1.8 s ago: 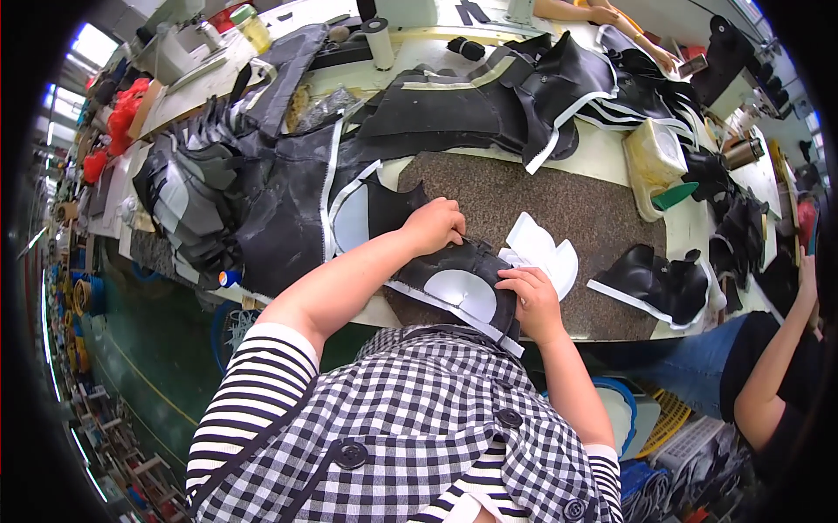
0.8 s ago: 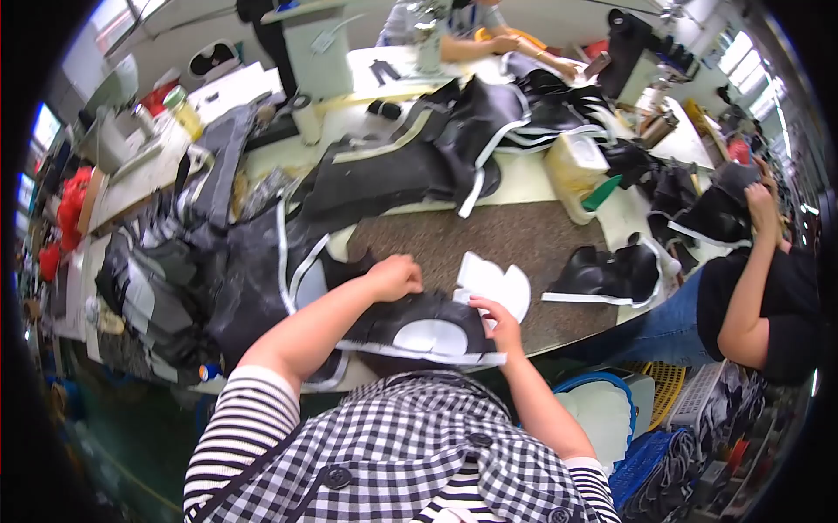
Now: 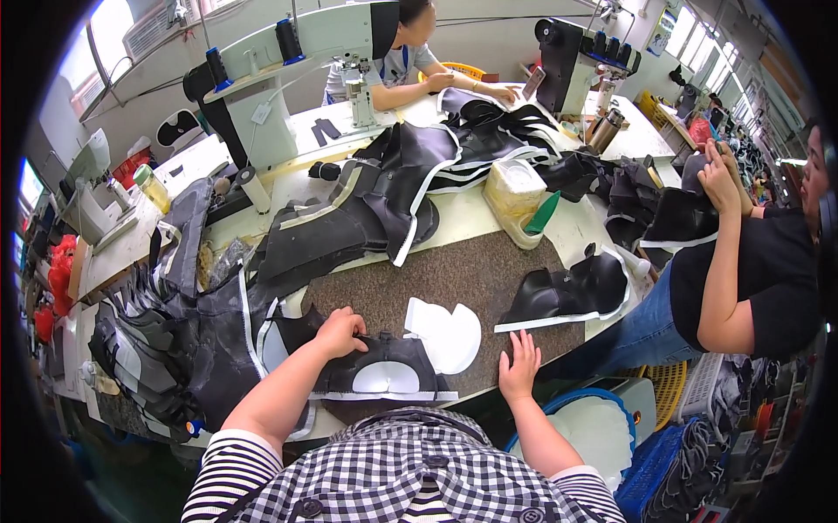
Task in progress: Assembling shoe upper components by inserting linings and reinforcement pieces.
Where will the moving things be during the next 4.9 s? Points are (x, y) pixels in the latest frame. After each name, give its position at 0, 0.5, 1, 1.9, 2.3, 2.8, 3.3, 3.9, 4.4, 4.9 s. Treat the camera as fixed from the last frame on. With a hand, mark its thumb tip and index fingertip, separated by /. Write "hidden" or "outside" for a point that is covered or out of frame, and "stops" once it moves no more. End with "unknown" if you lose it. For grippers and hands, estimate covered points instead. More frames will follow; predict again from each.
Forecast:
black leather shoe upper with white edge trim: (363, 369) (361, 368) (359, 366) (362, 365) (369, 362) (365, 362) (349, 369) (346, 378) (350, 381) (354, 379)
claw hammer with wooden handle: hidden hidden hidden hidden hidden hidden hidden hidden (644, 266) (626, 208)
left hand: (365, 350)/(360, 333) (365, 351)/(360, 335) (365, 350)/(361, 335) (366, 349)/(360, 334) (375, 348)/(371, 333) (367, 349)/(364, 334) (351, 356)/(348, 340) (351, 366)/(349, 351) stops
right hand: (505, 356)/(514, 335) (501, 358)/(513, 335) (501, 358)/(513, 336) (503, 356)/(513, 332) (508, 354)/(517, 335) (506, 356)/(516, 338) (589, 278)/(587, 271) (638, 257)/(642, 263) (645, 260)/(648, 260) (628, 207)/(632, 198)

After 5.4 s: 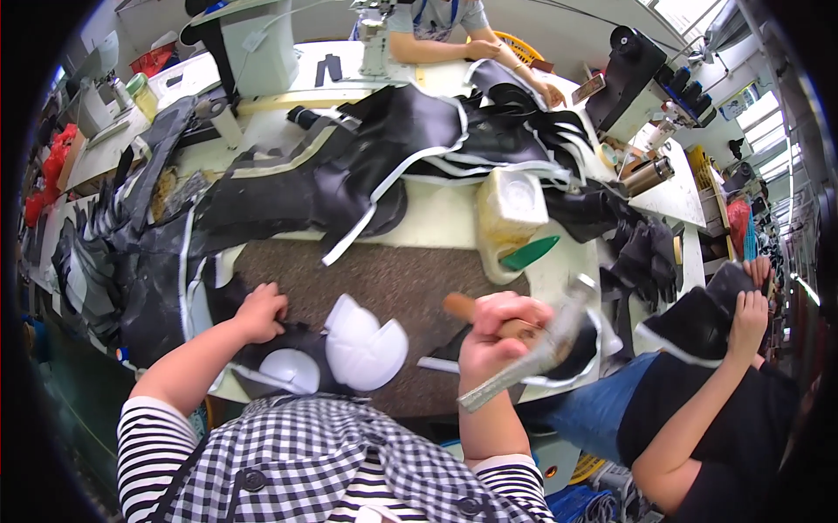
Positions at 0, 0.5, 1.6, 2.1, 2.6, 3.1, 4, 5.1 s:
black leather shoe upper with white edge trim: (268, 353) (283, 341) (271, 342) (270, 346) (270, 347) (271, 350) (267, 339) (272, 335)
claw hammer with wooden handle: (521, 333) (335, 368) (311, 344) (308, 342) (306, 344) (303, 341) (299, 334) (292, 323)
left hand: (280, 331)/(278, 318) (296, 316)/(298, 305) (294, 319)/(297, 310) (291, 321)/(297, 316) (290, 323)/(289, 318) (287, 327)/(290, 320) (282, 337)/(286, 326) (280, 334)/(286, 324)
right hand: (503, 328)/(525, 284) (336, 373)/(339, 363) (315, 351)/(325, 349) (312, 349)/(322, 344) (311, 350)/(320, 347) (308, 348)/(319, 345) (300, 340)/(310, 339) (303, 331)/(316, 331)

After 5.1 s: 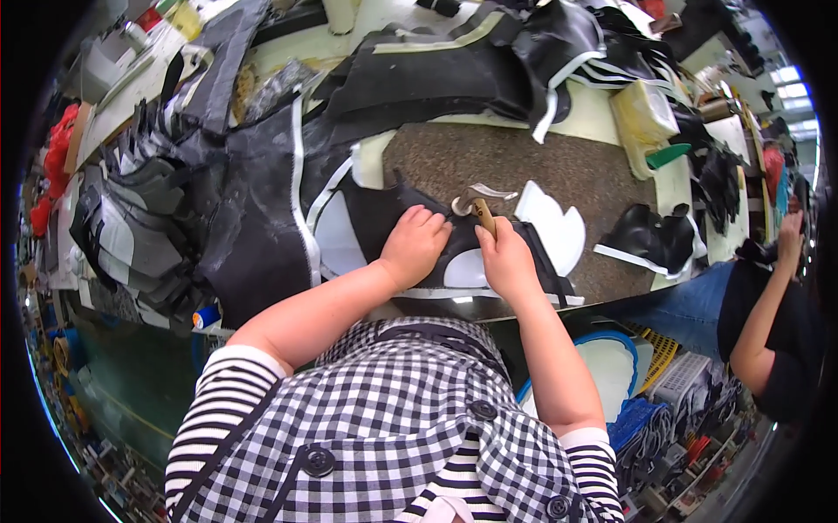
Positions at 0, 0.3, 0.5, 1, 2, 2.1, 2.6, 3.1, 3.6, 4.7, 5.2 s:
black leather shoe upper with white edge trim: (429, 245) (436, 250) (441, 247) (442, 209) (412, 220) (414, 212) (454, 199) (457, 217) (452, 244) (444, 250) (400, 218)
claw hammer with wooden handle: (487, 220) (602, 189) (605, 184) (604, 196) stops
left hand: (443, 240)/(448, 228) (440, 264)/(446, 238) (470, 307)/(475, 271) (471, 252)/(470, 244) (414, 296)/(404, 249) (417, 288)/(408, 240) (414, 232)/(430, 216) (436, 252)/(455, 222) (385, 270)/(385, 257) (398, 292)/(387, 277) (403, 293)/(412, 252)
right hand: (485, 230)/(495, 230) (591, 195)/(600, 186) (599, 190)/(607, 178) (510, 249)/(522, 212) (482, 263)/(505, 252) (486, 260)/(502, 239) (491, 232)/(517, 227) (509, 216)/(525, 198) (468, 296)/(456, 296) (448, 307)/(414, 301) (471, 270)/(479, 226)

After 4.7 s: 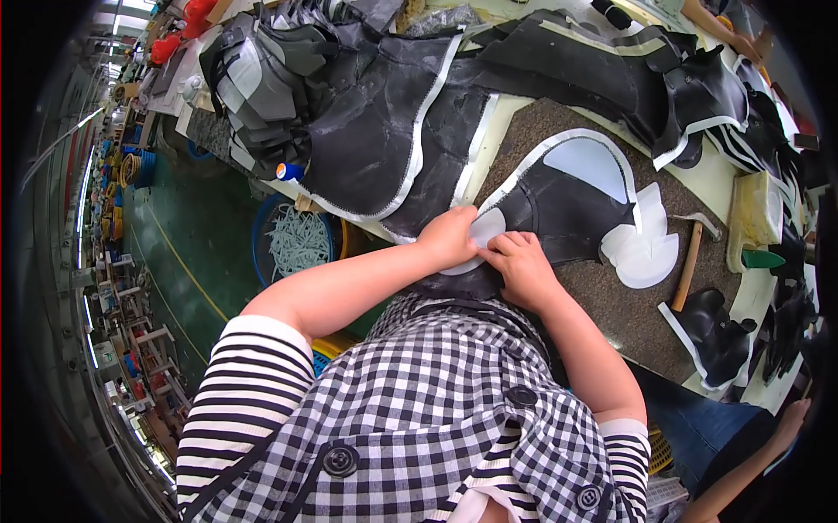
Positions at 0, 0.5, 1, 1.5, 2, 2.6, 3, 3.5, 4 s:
black leather shoe upper with white edge trim: (530, 225) (509, 151) (514, 199) (473, 180) (444, 257) (436, 291) (447, 298) (462, 300) (450, 313)
grey shoe lining with beige tape strip: (373, 8) (373, 8) outside outside (397, 69) (437, 191) (534, 182) (534, 219) (479, 207)
left hand: (470, 240)/(468, 222) (478, 217)/(504, 188) (387, 0)/(353, 11) outside (356, 76)/(358, 66) (447, 152)/(459, 145) (487, 207)/(503, 188) (489, 247)/(501, 224) (482, 172)/(506, 157)
right hand: (506, 277)/(480, 253) (548, 227)/(573, 189) (572, 254)/(602, 235) (538, 238)/(561, 201) (543, 295)/(514, 278) (508, 311)/(501, 267) (502, 312)/(522, 283) (518, 293)/(541, 270) (505, 313)/(507, 276)

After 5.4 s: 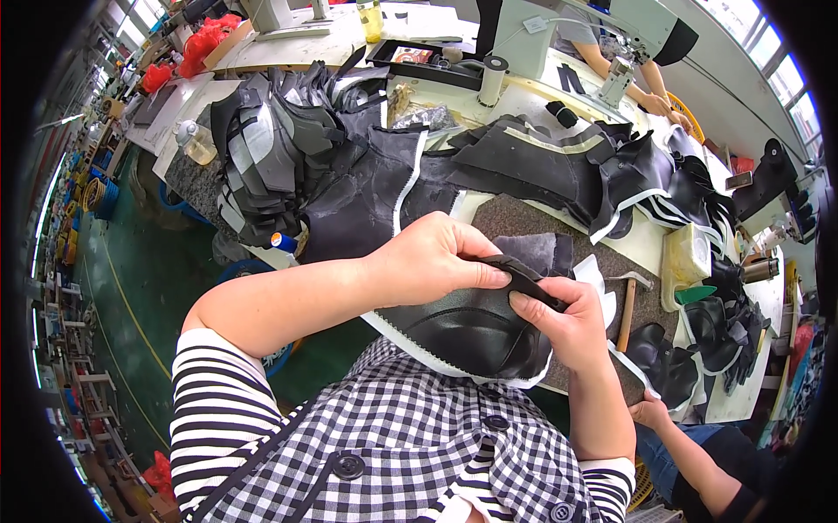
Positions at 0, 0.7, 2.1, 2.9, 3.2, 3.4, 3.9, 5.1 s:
black leather shoe upper with white edge trim: (469, 329) (466, 336) (469, 322) (481, 325) (485, 327) (502, 325) (503, 336) (495, 332)
grey shoe lining with beige tape strip: (521, 261) (499, 260) (504, 241) (502, 239) (509, 243) (509, 246) (523, 252) (529, 231)
left hand: (500, 284)/(507, 275) (463, 295)/(478, 288) (461, 292)/(467, 277) (465, 297)/(471, 274) (471, 296)/(484, 284) (480, 290)/(490, 282) (502, 308)/(498, 290) (516, 285)/(508, 276)
right hand: (515, 301)/(512, 299) (503, 334)/(501, 298) (504, 303)/(502, 269) (516, 296)/(514, 259) (528, 301)/(517, 257) (537, 295)/(524, 242) (535, 290)/(527, 281) (538, 298)/(538, 248)

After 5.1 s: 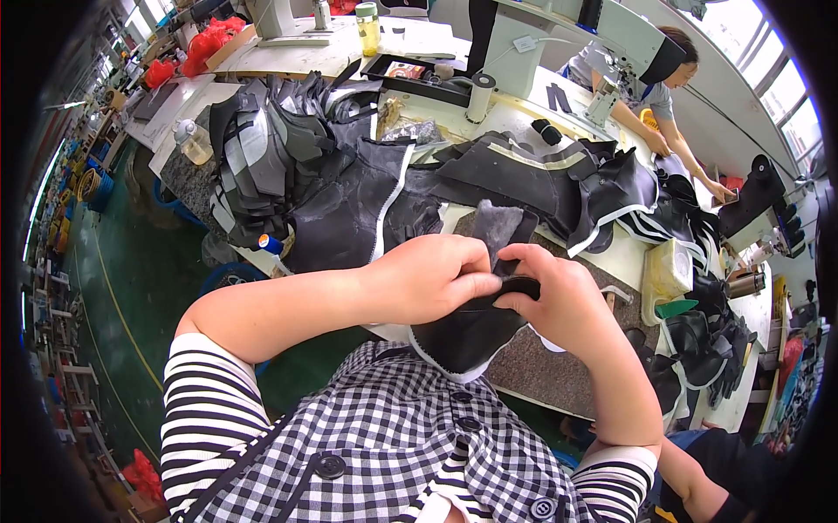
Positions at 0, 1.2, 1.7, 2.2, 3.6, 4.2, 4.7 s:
black leather shoe upper with white edge trim: (465, 333) (471, 305) (474, 332) (463, 332) (451, 298) (449, 286) (434, 304)
grey shoe lining with beige tape strip: (500, 238) (494, 214) (511, 227) (494, 247) (484, 243) (496, 229) (466, 228)
left hand: (486, 288)/(479, 280) (475, 283)/(481, 262) (469, 311)/(472, 294) (474, 299)/(468, 290) (459, 261)/(464, 249) (457, 277)/(461, 250) (450, 280)/(448, 261)
right hand: (508, 303)/(509, 254) (533, 260)/(506, 238) (507, 305)/(525, 291) (504, 297)/(506, 291) (498, 293)/(511, 216) (543, 258)/(507, 230) (509, 240)/(495, 213)

